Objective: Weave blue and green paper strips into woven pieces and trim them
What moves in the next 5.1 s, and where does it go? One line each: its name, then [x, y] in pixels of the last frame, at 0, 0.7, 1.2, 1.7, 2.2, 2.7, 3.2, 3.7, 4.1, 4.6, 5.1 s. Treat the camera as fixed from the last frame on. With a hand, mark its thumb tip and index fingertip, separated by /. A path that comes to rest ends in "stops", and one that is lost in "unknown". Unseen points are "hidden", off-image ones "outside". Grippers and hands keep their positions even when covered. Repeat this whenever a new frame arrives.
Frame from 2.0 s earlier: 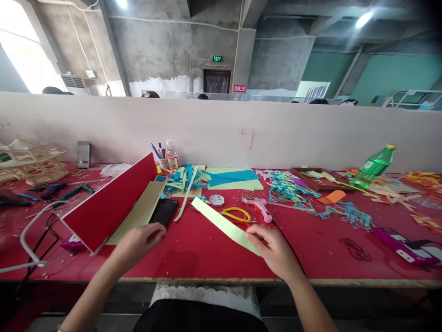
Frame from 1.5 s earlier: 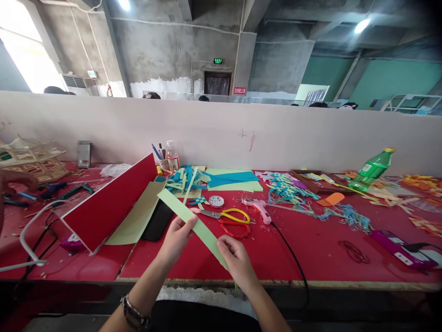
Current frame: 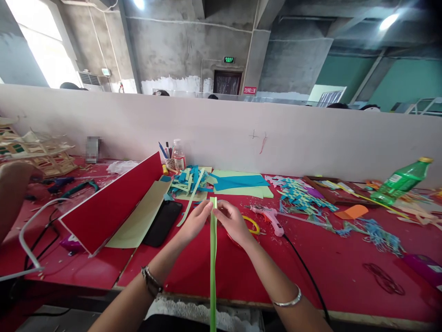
light green paper strip: [213, 258] [213, 251] [209, 258] [217, 257] [219, 255] [210, 252] [213, 252] [218, 247] [213, 245] [216, 242] [217, 237]
left hand: [214, 205]/[218, 210] [222, 203]/[222, 210] [219, 206]/[218, 214] [225, 210]/[223, 219] [220, 205]/[220, 216] [223, 209]/[221, 217] [221, 208]/[221, 216] [222, 207]/[222, 216] [222, 207]/[218, 217] [223, 209]/[221, 219] [222, 206]/[223, 217]
right hand: [215, 209]/[217, 213] [223, 204]/[225, 214] [220, 209]/[225, 221] [224, 206]/[229, 217] [223, 208]/[224, 217] [222, 208]/[230, 219] [222, 209]/[225, 219] [226, 205]/[228, 216] [221, 209]/[225, 219] [222, 208]/[225, 219] [227, 206]/[230, 216]

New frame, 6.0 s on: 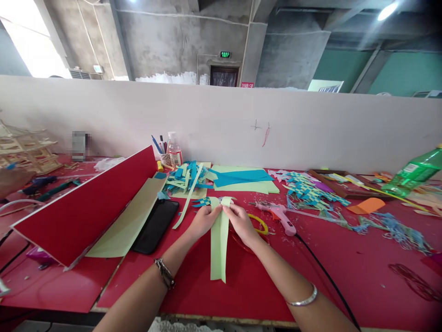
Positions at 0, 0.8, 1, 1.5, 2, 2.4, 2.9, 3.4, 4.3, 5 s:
light green paper strip: [223, 229] [223, 214] [227, 209] [229, 205] [230, 196] [229, 195] [222, 193] [212, 206] [206, 208] [207, 210]
light green paper strip: hidden hidden [218, 197] [216, 195] [206, 193] [213, 190] [209, 189] [222, 228] [174, 170] [159, 190]
right hand: [223, 206]/[224, 215] [225, 204]/[227, 216] [229, 201]/[230, 213] [230, 201]/[231, 213] [228, 202]/[227, 212] [224, 206]/[227, 217] [223, 210]/[222, 217] [219, 219]/[224, 229] [214, 226]/[221, 226] [210, 231]/[216, 223]

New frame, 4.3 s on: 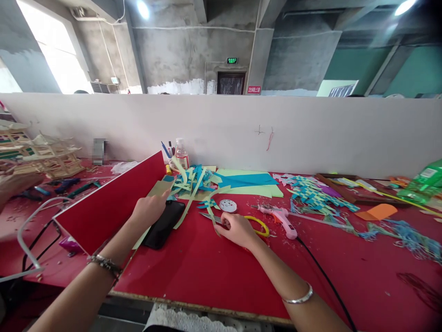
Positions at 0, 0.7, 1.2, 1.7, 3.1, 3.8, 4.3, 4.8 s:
light green paper strip: [210, 208] [210, 211] [210, 212] [216, 227] [225, 276] [218, 279] [215, 278] [209, 278]
light green paper strip: [181, 173] [168, 191] hidden hidden hidden hidden hidden hidden
left hand: [163, 201]/[169, 189] [153, 197]/[153, 203] unknown
right hand: [217, 225]/[224, 226] [213, 230]/[219, 222] [214, 229]/[218, 224] [209, 239]/[209, 216] [246, 279]/[243, 287] [227, 278]/[229, 285] [224, 276]/[230, 284] [213, 275]/[217, 283]

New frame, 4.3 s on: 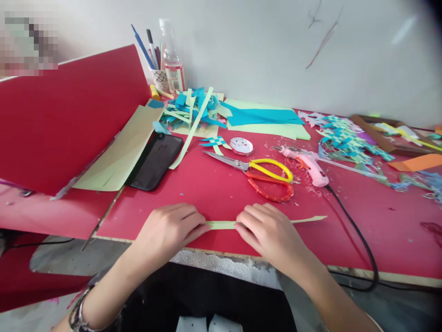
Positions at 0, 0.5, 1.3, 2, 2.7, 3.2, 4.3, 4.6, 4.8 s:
light green paper strip: [224, 225] [216, 224] [218, 224] [218, 224] [237, 223] [233, 222] [237, 222] stops
left hand: [206, 227]/[201, 226] [202, 227]/[196, 226] [190, 220]/[189, 221] [176, 236]/[185, 229] [241, 270]/[238, 230] [248, 269]/[246, 225] [248, 266]/[247, 222] stops
right hand: [236, 224]/[241, 230] [221, 222]/[225, 229] [221, 221]/[227, 227] [220, 223]/[227, 224] [248, 223]/[249, 226] [259, 220]/[264, 223] [298, 216]/[305, 224] [302, 212]/[308, 222] [303, 209]/[309, 216]

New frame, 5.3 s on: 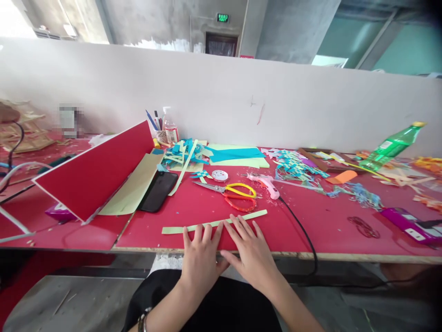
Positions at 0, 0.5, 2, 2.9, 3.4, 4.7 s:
left hand: [227, 253]/[221, 225] [209, 258]/[205, 227] [203, 222]/[206, 222] [178, 230]/[179, 233] [180, 225]/[174, 233] [191, 252]/[196, 231]
right hand: [222, 251]/[222, 223] [227, 245]/[224, 221] [223, 226]/[218, 223] [200, 228]/[199, 233] [198, 225]/[200, 229] [217, 225]/[220, 228]

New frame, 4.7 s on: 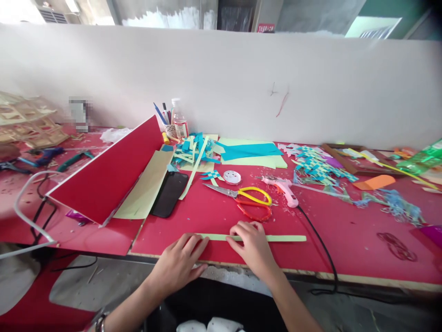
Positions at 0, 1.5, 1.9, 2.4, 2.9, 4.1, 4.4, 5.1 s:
light green paper strip: [233, 238] [238, 229] [233, 227] [225, 226] [242, 221] [221, 217] [236, 230] [231, 230]
left hand: [203, 262]/[208, 239] [210, 245]/[215, 236] [210, 232]/[210, 233] [217, 226]/[216, 230] [176, 210]/[173, 216] [205, 220]/[193, 229] [220, 228]/[213, 235] [210, 224]/[207, 229]
right hand: [230, 235]/[233, 238] [269, 246]/[261, 234] [241, 232]/[236, 225] [227, 226]/[231, 235] [260, 222]/[264, 233] [299, 215]/[293, 217] [245, 229]/[240, 228] [241, 228]/[241, 239]

